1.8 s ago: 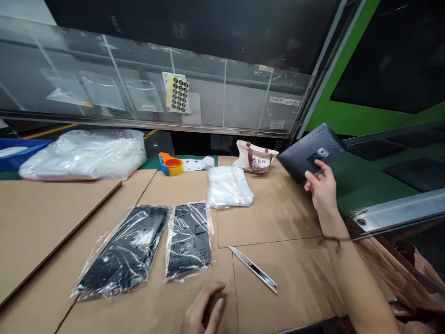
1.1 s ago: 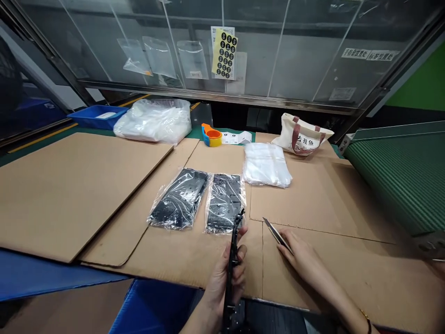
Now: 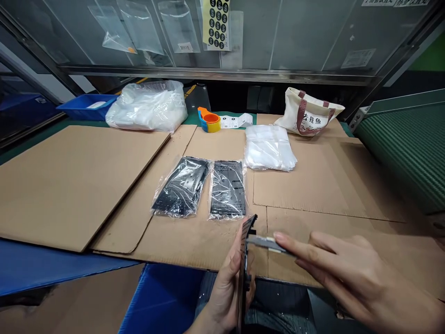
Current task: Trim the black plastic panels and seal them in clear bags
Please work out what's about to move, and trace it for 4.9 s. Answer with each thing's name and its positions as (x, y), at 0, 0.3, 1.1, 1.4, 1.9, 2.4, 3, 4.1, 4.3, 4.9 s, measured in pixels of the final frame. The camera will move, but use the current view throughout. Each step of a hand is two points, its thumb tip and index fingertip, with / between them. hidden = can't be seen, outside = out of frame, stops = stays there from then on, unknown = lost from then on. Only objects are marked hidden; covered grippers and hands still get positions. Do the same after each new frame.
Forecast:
black plastic panel: (244, 274) (243, 274) (243, 275) (242, 270) (260, 237) (278, 231) (283, 230) (277, 227) (277, 227) (280, 247)
silver utility knife: (271, 244) (272, 239) (272, 243) (271, 248) hidden hidden hidden hidden hidden (305, 222)
left hand: (240, 248)/(245, 222) (238, 247)/(243, 222) (240, 250)/(244, 222) (238, 244)/(244, 223) (225, 228)/(227, 213) (235, 249)/(241, 223) (218, 228)/(249, 219) (213, 218)/(229, 207) (213, 217)/(228, 208) (200, 231)/(219, 205)
right hand: (310, 265)/(274, 239) (311, 258)/(275, 230) (314, 262)/(279, 235) (312, 264)/(277, 238) (302, 230)/(295, 224) (326, 231)/(307, 228) (336, 223)/(315, 216) (353, 225)/(315, 221) (353, 226)/(314, 220) (329, 259)/(322, 246)

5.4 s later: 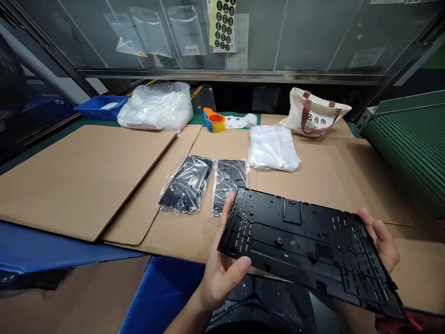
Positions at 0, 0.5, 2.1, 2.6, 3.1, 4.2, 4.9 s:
black plastic panel: (302, 246) (288, 233) (277, 237) (271, 231) (267, 227) (365, 239) (356, 224)
left hand: (248, 254)/(229, 198) (257, 256)/(222, 203) (250, 292)/(216, 216) unknown
right hand: (341, 236)/(368, 216) (319, 237)/(341, 210) (309, 238)/(329, 209) unknown

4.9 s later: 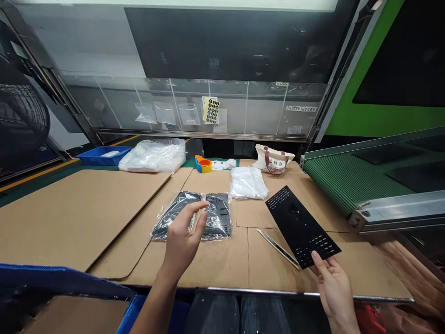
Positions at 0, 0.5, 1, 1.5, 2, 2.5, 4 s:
black plastic panel: (300, 225) (294, 219) (289, 215) (267, 198) (272, 197) (267, 200) (255, 223)
left hand: (207, 211)/(210, 206) (249, 187)/(258, 186) (244, 188)/(244, 188) (248, 189)/(246, 187) (245, 188)/(244, 189) (248, 188)/(245, 186) (247, 181)/(241, 189)
right hand: (312, 249)/(313, 244) (301, 239)/(301, 238) (296, 234)/(296, 236) (275, 216)/(273, 216) (278, 217)/(278, 216) (273, 219)/(272, 219) (282, 229)/(278, 230)

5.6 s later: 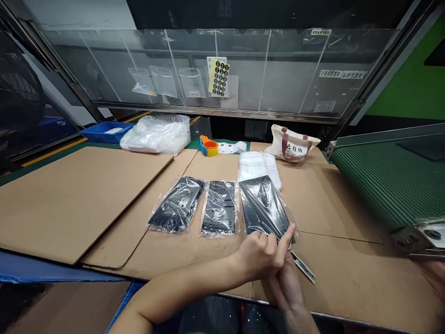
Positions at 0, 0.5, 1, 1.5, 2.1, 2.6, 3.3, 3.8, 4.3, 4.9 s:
black plastic panel: (265, 210) (270, 204) (273, 205) (219, 201) (222, 205) (218, 206) (213, 204) stops
clear plastic bag: (264, 208) (272, 208) (271, 206) (218, 204) (222, 208) (218, 208) (214, 205) stops
black plastic panel: outside outside outside outside outside outside outside outside (424, 162) (266, 244)
left hand: (282, 244)/(293, 226) (263, 250)/(260, 225) (246, 230)/(245, 209) (212, 195)/(212, 192) (218, 203)/(216, 192) (234, 211)/(231, 191) (247, 237)/(258, 218) unknown
right hand: (276, 244)/(275, 237) (277, 244)/(277, 231) (270, 245)/(273, 236) (247, 250)/(242, 242) (248, 249)/(242, 246) (248, 252)/(243, 250) outside outside (398, 184)/(406, 179) (312, 240)/(299, 237)

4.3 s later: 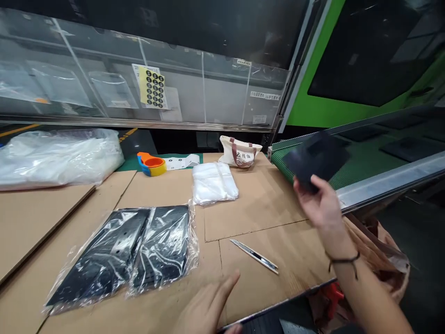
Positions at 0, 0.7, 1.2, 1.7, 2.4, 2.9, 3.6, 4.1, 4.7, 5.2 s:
black plastic panel: (316, 161) (223, 269) (229, 275) (224, 270) (224, 269) (215, 271) (205, 275) (229, 261) stops
left hand: (232, 313)/(235, 264) (168, 271)/(179, 266) (161, 261)/(181, 262) (160, 252)/(185, 247) (161, 253)/(193, 244) (156, 265)/(173, 253) (139, 280)/(149, 249) (197, 304)/(144, 276) (190, 324)/(141, 284) (181, 321)/(140, 289)
right hand: (309, 177)/(312, 172) (268, 240)/(259, 240) (269, 237)/(265, 236) unknown

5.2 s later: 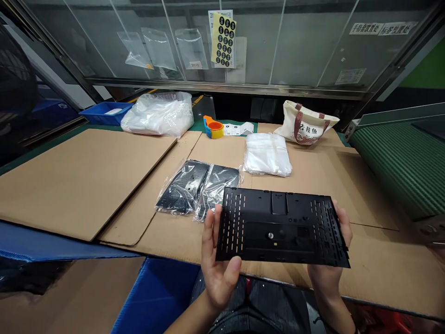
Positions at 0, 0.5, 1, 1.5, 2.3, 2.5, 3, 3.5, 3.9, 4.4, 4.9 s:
black plastic panel: (281, 226) (273, 225) (271, 223) (268, 225) (261, 222) (264, 222) (321, 174) (325, 174) (318, 179) (294, 186) (296, 186)
left hand: (232, 252)/(206, 216) (233, 245)/(206, 211) (231, 235)/(214, 205) (230, 226)/(214, 202) (228, 227)/(212, 200) (225, 214)/(218, 187) (263, 163)/(274, 158) (262, 160)/(263, 165) (267, 161)/(264, 161) (267, 157)/(264, 154) (266, 144)/(263, 146)
right hand: (308, 231)/(344, 210) (307, 232)/(332, 206) (300, 234)/(326, 205) (299, 240)/(345, 216) (300, 240)/(313, 217) (302, 242)/(295, 226) (336, 194)/(329, 192) (340, 198)/(335, 194) (331, 197)/(325, 195) (307, 203)/(302, 203) (308, 199)/(302, 199)

